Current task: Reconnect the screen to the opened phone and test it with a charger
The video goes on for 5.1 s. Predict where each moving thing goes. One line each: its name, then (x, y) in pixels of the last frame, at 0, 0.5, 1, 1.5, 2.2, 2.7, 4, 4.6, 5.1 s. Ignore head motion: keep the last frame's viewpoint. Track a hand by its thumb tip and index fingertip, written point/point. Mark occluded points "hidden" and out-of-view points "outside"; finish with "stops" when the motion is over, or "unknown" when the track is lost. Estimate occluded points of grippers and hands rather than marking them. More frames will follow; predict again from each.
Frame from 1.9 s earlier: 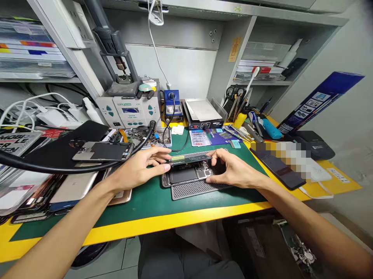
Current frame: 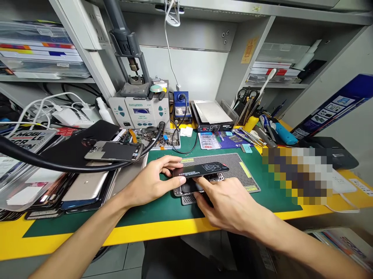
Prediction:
black replacement phone screen with MOBILE SCREEN film: (201, 169) (200, 170) (200, 170) (201, 170) (198, 177) stops
left hand: (187, 178)/(185, 162) (187, 179)/(185, 161) (187, 179)/(185, 161) (189, 178)/(186, 162) (185, 190)/(188, 164) (183, 191)/(191, 163) unknown
right hand: (199, 193)/(197, 184) (201, 194)/(197, 188) (199, 195)/(194, 183) (200, 196)/(195, 184) (233, 194)/(229, 183) (217, 194)/(202, 158) (213, 189)/(211, 151) stops

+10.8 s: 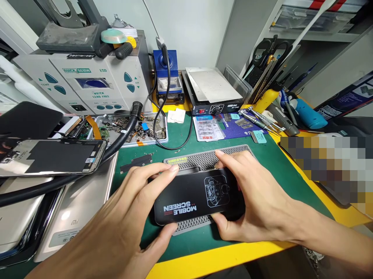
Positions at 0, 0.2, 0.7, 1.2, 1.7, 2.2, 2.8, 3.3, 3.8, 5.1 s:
black replacement phone screen with MOBILE SCREEN film: (198, 195) (198, 195) (198, 195) (198, 195) (198, 194) (198, 194) (198, 194) (198, 194) (196, 194) (197, 183)
left hand: (160, 211)/(172, 171) (161, 212)/(173, 172) (161, 211)/(172, 171) (159, 211)/(173, 170) (161, 212)/(173, 171) (161, 210)/(174, 170) (161, 211)/(172, 171) (160, 211)/(171, 170) (168, 215)/(173, 164) (171, 210)/(181, 166)
right hand: (219, 206)/(215, 153) (220, 207)/(215, 153) (221, 207)/(215, 154) (221, 207)/(214, 153) (221, 206)/(213, 153) (221, 208)/(213, 153) (221, 208)/(212, 153) (221, 207)/(212, 155) (220, 212)/(209, 159) (235, 199)/(210, 155)

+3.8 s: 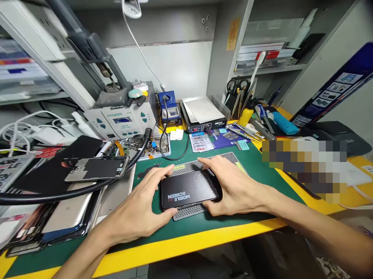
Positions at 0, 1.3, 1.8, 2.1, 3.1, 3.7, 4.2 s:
black replacement phone screen with MOBILE SCREEN film: (190, 188) (190, 179) (191, 173) (191, 171) (176, 173) (170, 174) (170, 176)
left hand: (171, 205)/(173, 166) (171, 196)/(178, 169) (171, 179)/(177, 170) (170, 171)/(174, 179) (166, 167)/(163, 182) (165, 167)/(152, 180) (165, 168)/(154, 181)
right hand: (209, 202)/(198, 162) (216, 189)/(199, 160) (228, 184)/(204, 158) (229, 178)/(220, 159) (194, 183)/(202, 185) (185, 184)/(199, 185) (191, 185)/(197, 190)

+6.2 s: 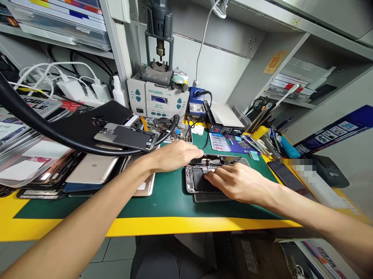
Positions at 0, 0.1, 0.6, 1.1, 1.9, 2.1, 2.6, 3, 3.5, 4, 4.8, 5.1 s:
left hand: (204, 152)/(188, 160) (204, 152)/(188, 159) (205, 152)/(188, 160) (205, 151)/(195, 164) (206, 156)/(188, 162) (205, 157)/(189, 163) (204, 156)/(188, 163) (206, 154)/(189, 162) (204, 151)/(191, 163) (205, 151)/(199, 165) (208, 158)/(208, 163) (209, 156)/(209, 163)
right hand: (216, 177)/(211, 177) (215, 178)/(210, 177) (217, 179)/(217, 181) (212, 194)/(201, 177) (217, 175)/(215, 181) (217, 175)/(213, 180) (219, 177)/(213, 178) (217, 178)/(213, 177) (224, 187)/(218, 177) (222, 186)/(216, 172) (221, 188)/(213, 176) (225, 185)/(213, 174)

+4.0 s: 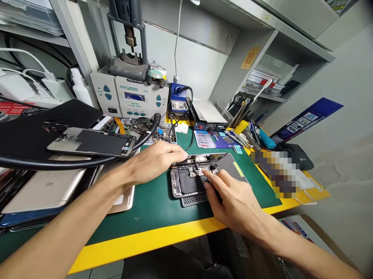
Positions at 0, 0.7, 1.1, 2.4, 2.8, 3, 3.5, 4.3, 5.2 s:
black replacement phone screen with MOBILE SCREEN film: (198, 159) (196, 166) (197, 163) (198, 164) (198, 164) (197, 164) (197, 165) stops
left hand: (189, 152)/(184, 166) (192, 159)/(193, 163) (193, 157)/(194, 163) (196, 160)/(196, 160) stops
right hand: (209, 185)/(202, 172) (208, 187)/(200, 176) (212, 184)/(200, 173) (203, 192)/(199, 174) (203, 189)/(199, 174) (204, 188)/(199, 176) (204, 188)/(199, 175) (198, 191)/(199, 183) (198, 192)/(190, 175)

